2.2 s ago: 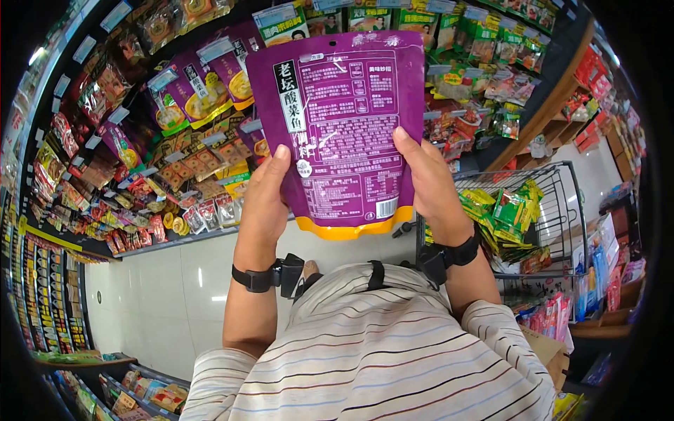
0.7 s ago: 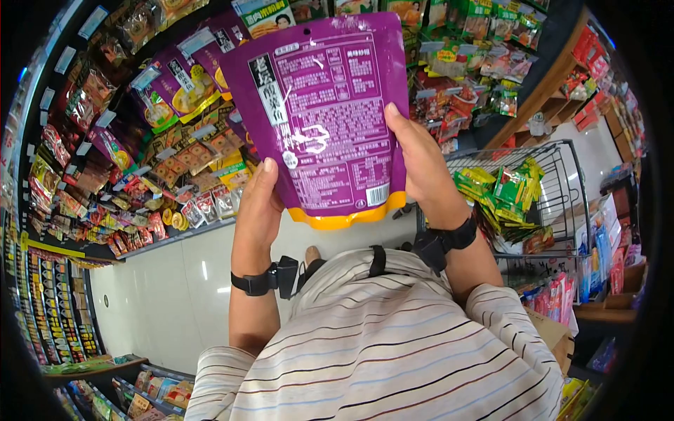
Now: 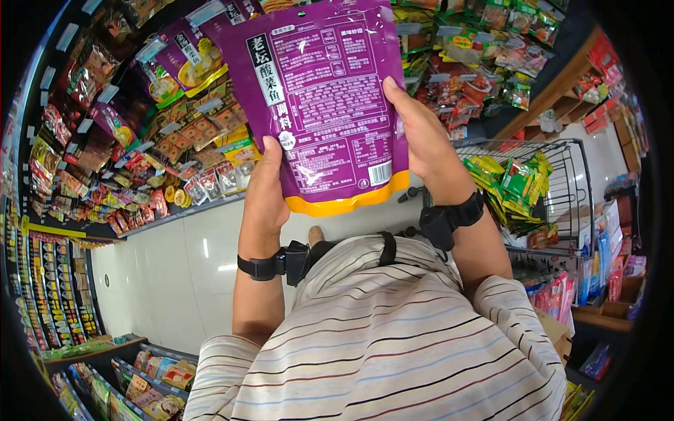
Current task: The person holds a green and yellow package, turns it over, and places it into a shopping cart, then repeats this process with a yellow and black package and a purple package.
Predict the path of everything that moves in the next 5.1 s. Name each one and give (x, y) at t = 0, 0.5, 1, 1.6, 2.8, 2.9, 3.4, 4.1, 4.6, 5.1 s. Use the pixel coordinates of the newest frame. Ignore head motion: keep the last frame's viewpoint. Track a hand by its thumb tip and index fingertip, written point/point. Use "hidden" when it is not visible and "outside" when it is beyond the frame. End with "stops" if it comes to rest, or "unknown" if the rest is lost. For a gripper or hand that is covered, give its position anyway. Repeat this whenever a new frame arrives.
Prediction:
purple seasoning pouch: (321, 108) (299, 100) (355, 72) (314, 98) (219, 83) (214, 80) (202, 97) (186, 91) (192, 87) (208, 74)
left hand: (267, 135)/(300, 122) (255, 133)/(286, 125) (362, 144)/(341, 99) (269, 117)/(281, 109) (190, 83)/(204, 85) (183, 80)/(196, 80) (180, 97)/(195, 96) (177, 108)/(185, 93) (171, 92)/(183, 90) (187, 74)/(200, 77)
right hand: (389, 79)/(358, 83) (374, 96)/(363, 83) (360, 110)/(350, 104) (364, 84)/(347, 82) (248, 69)/(249, 76) (243, 71)/(245, 76) (234, 65)/(235, 65) (198, 59)/(200, 59) (206, 18)/(224, 12) (214, 8)/(219, 9)

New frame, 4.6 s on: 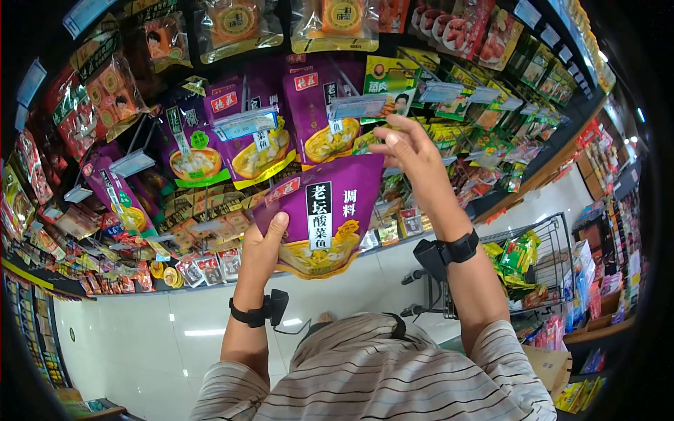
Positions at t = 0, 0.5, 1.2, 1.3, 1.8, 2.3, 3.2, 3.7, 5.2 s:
purple seasoning pouch: (319, 214) (324, 192) (343, 166) (344, 164) (347, 157) (349, 155) (346, 155) (346, 150) (332, 133)
left hand: (284, 214)/(289, 208) (291, 181)/(299, 186) (315, 147)/(320, 152) (317, 144)/(321, 150) (318, 134)/(322, 139) (321, 127)/(329, 140) (318, 128)/(329, 135) (319, 125)/(328, 134) (305, 115)/(313, 126)
right hand: (393, 135)/(387, 121) (391, 116)/(381, 114) (391, 119)/(385, 121) (391, 120)/(385, 122) (391, 118)/(384, 121) (377, 113)/(366, 110) (376, 106)/(358, 99) (378, 108)/(361, 99) (371, 106)/(356, 98)

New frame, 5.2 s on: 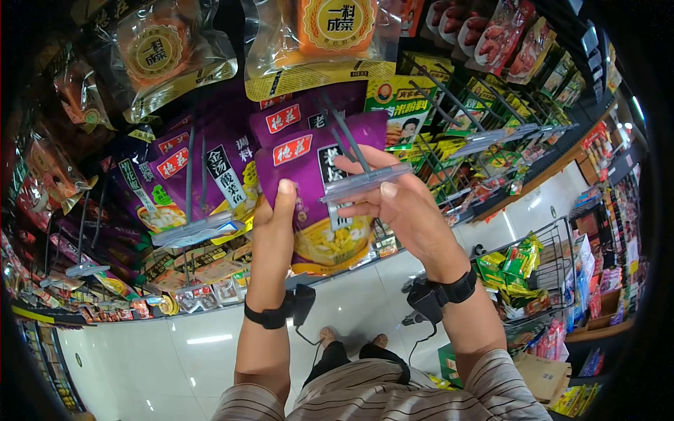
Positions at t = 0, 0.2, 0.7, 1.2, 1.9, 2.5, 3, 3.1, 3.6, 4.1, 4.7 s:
purple seasoning pouch: (324, 189) (309, 173) (319, 167) stops
clear yellow and black hotpot base package: hidden hidden hidden hidden hidden hidden hidden hidden hidden (487, 291) (501, 285)
blue price tag holder: (365, 183) (361, 180) (470, 137) stops
bunch of green and yellow packets: hidden hidden hidden (488, 279) (488, 279) (488, 279) (493, 272) (489, 267) (489, 263) (484, 272) (506, 270)
left hand: (285, 180)/(298, 182) (275, 161)/(292, 173) (277, 180)/(256, 169) (368, 282)/(364, 269) (487, 319)/(480, 314) (495, 312)/(492, 304) (493, 291)/(489, 279) (490, 285)/(485, 273) (488, 281)/(484, 270) (481, 300)/(487, 284) (501, 279)/(497, 278)
right hand: (383, 179)/(357, 150) (400, 197)/(369, 171) (433, 299)/(416, 289) (458, 334)/(447, 331) (510, 327)/(502, 327) (516, 318)/(510, 317) (516, 313)/(515, 311) (513, 314)/(513, 312) stops

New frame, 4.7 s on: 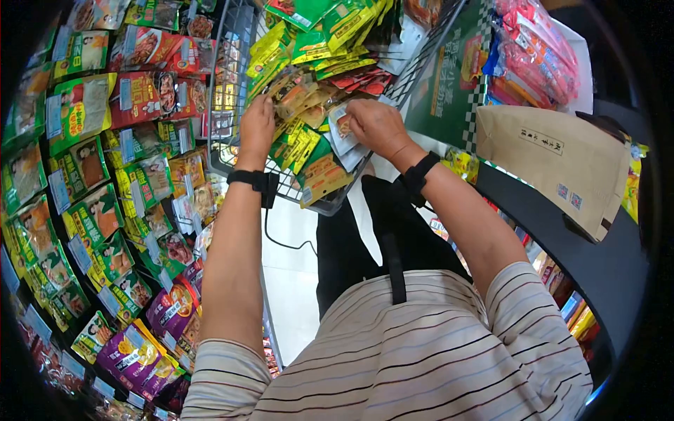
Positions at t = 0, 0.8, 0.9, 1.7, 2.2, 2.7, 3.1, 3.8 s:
clear yellow and black hotpot base package: (290, 93) (218, 216) (210, 231) (180, 315) (177, 349) (168, 372) (172, 388) (169, 405)
left hand: (269, 98)/(269, 98) (190, 260)/(201, 235) (184, 279)/(195, 250) (182, 346)/(188, 325) (176, 378)/(175, 354) (171, 388)/(178, 375) (172, 398)/(178, 388) (172, 416)/(168, 403)
right hand: (350, 119)/(356, 114) (266, 189)/(259, 181) (254, 204)/(252, 198) (218, 293)/(210, 286) (218, 336)/(208, 319) (192, 370)/(178, 348) (172, 387)/(168, 375) (163, 403)/(161, 393)

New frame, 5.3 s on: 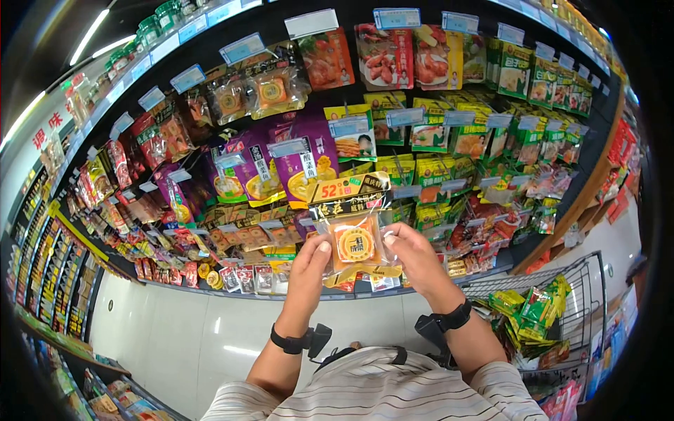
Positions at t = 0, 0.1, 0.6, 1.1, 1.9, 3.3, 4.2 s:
clear yellow and black hotpot base package: (355, 229) (355, 229) (284, 181) (251, 146) (180, 166) (222, 121) (243, 99)
left hand: (325, 245)/(334, 239) (326, 244)/(333, 239) (266, 197)/(274, 197) (235, 153)/(246, 144) (206, 161)/(220, 161) (213, 128)/(222, 133) (226, 104)/(233, 107)
right hand: (389, 239)/(380, 238) (389, 238)/(383, 239) (332, 189)/(329, 195) (294, 150)/(293, 156) (207, 236)/(196, 212) (261, 86)/(255, 77) (248, 53)/(239, 52)

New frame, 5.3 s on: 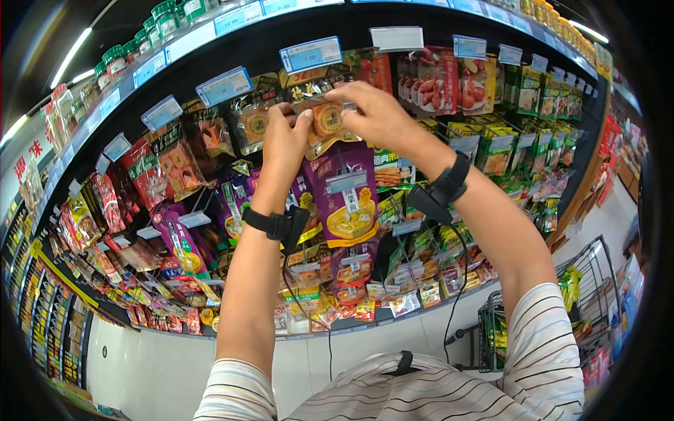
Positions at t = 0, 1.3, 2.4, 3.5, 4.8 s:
clear yellow and black hotpot base package: (326, 114) (360, 112) hidden hidden hidden
left hand: (307, 112)/(288, 109) (341, 180)/(342, 164) (507, 349)/(500, 349) (530, 349)/(523, 347) (517, 329)/(515, 327)
right hand: (346, 113)/(332, 97) (368, 193)/(364, 174) (535, 347)/(529, 348) (549, 361)/(543, 363) (547, 362)/(543, 363)

